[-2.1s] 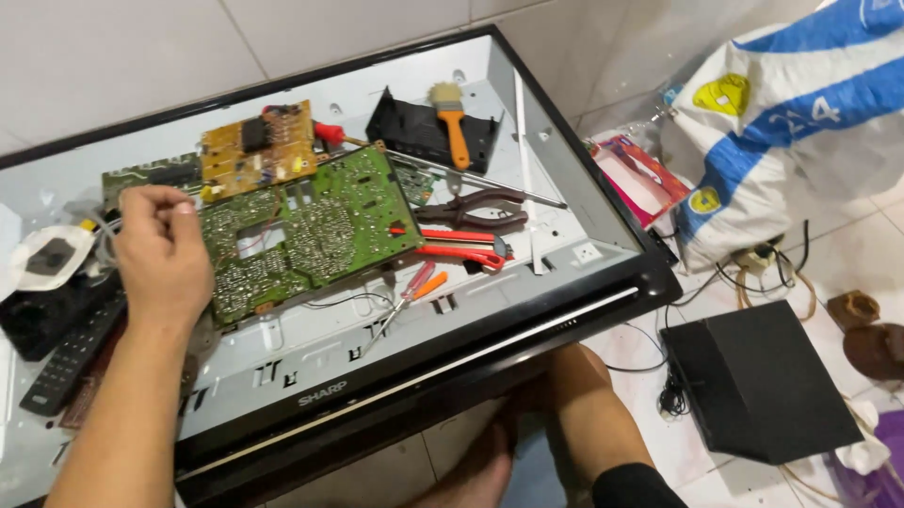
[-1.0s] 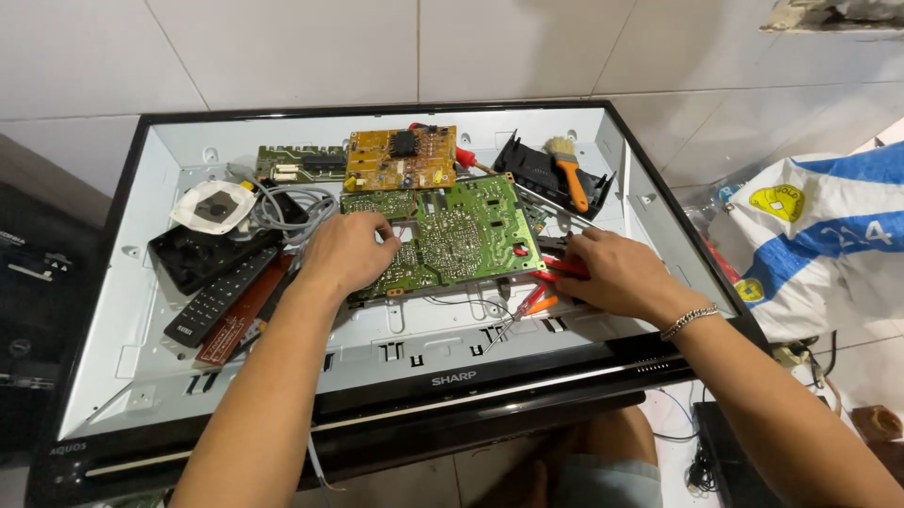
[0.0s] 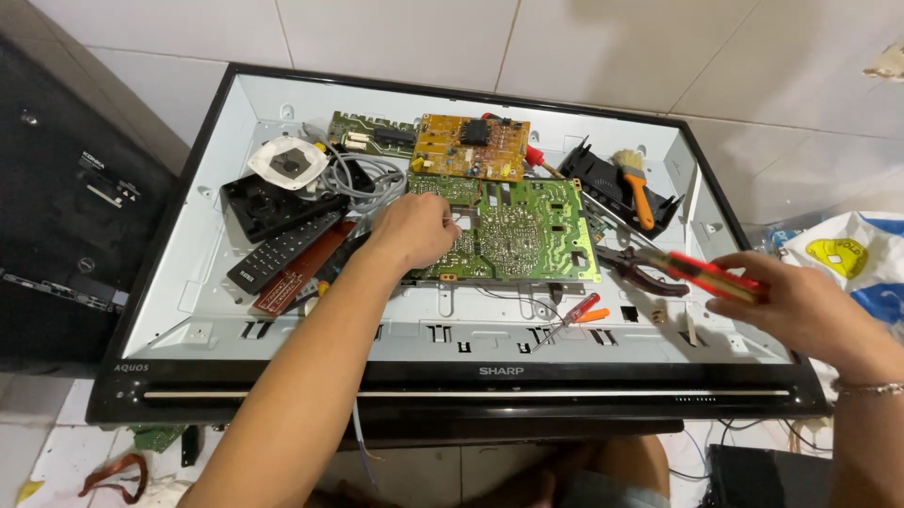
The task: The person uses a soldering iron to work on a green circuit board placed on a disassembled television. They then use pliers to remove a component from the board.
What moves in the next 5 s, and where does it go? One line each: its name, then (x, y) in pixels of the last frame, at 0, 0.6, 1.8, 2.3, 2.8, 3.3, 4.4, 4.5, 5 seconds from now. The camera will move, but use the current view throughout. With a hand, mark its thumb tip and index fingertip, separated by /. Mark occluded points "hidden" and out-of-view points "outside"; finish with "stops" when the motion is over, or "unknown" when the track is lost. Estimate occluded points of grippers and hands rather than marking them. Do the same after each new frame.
red utility knife: (703, 275) (551, 249) (551, 232) (554, 227) (559, 234) stops
right hand: (709, 303)/(713, 275) (567, 255)/(551, 226) (553, 239)/(558, 205) (497, 226)/(495, 219) (500, 225)/(499, 222) stops

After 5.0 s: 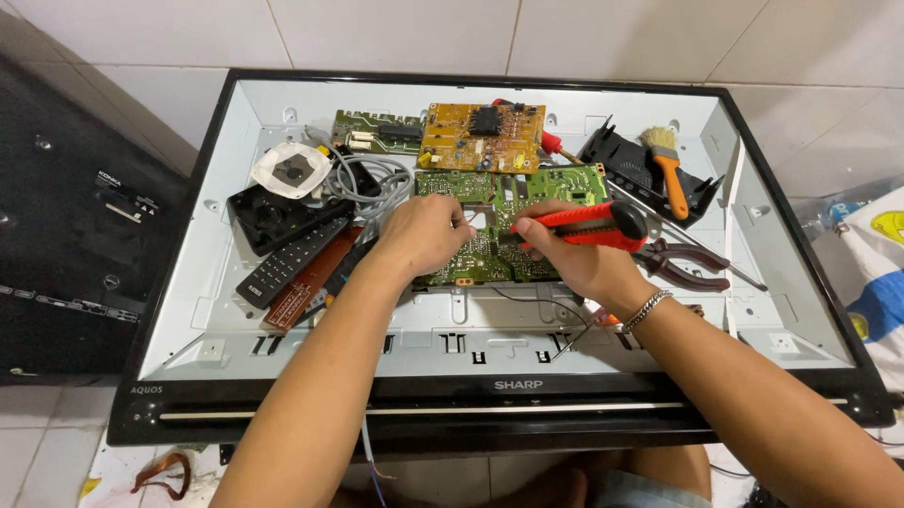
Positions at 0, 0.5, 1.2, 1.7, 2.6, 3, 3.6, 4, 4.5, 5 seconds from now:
red utility knife: (579, 226) (583, 218) (590, 216) (599, 202) (608, 198) stops
right hand: (516, 223)/(516, 223) (524, 217)/(523, 219) (528, 212)/(529, 214) (539, 210)/(538, 214) (541, 214)/(550, 212) (542, 211)/(549, 212) (547, 206)/(552, 205) (557, 211)/(562, 209) (556, 219)/(557, 220) (550, 218)/(550, 219)

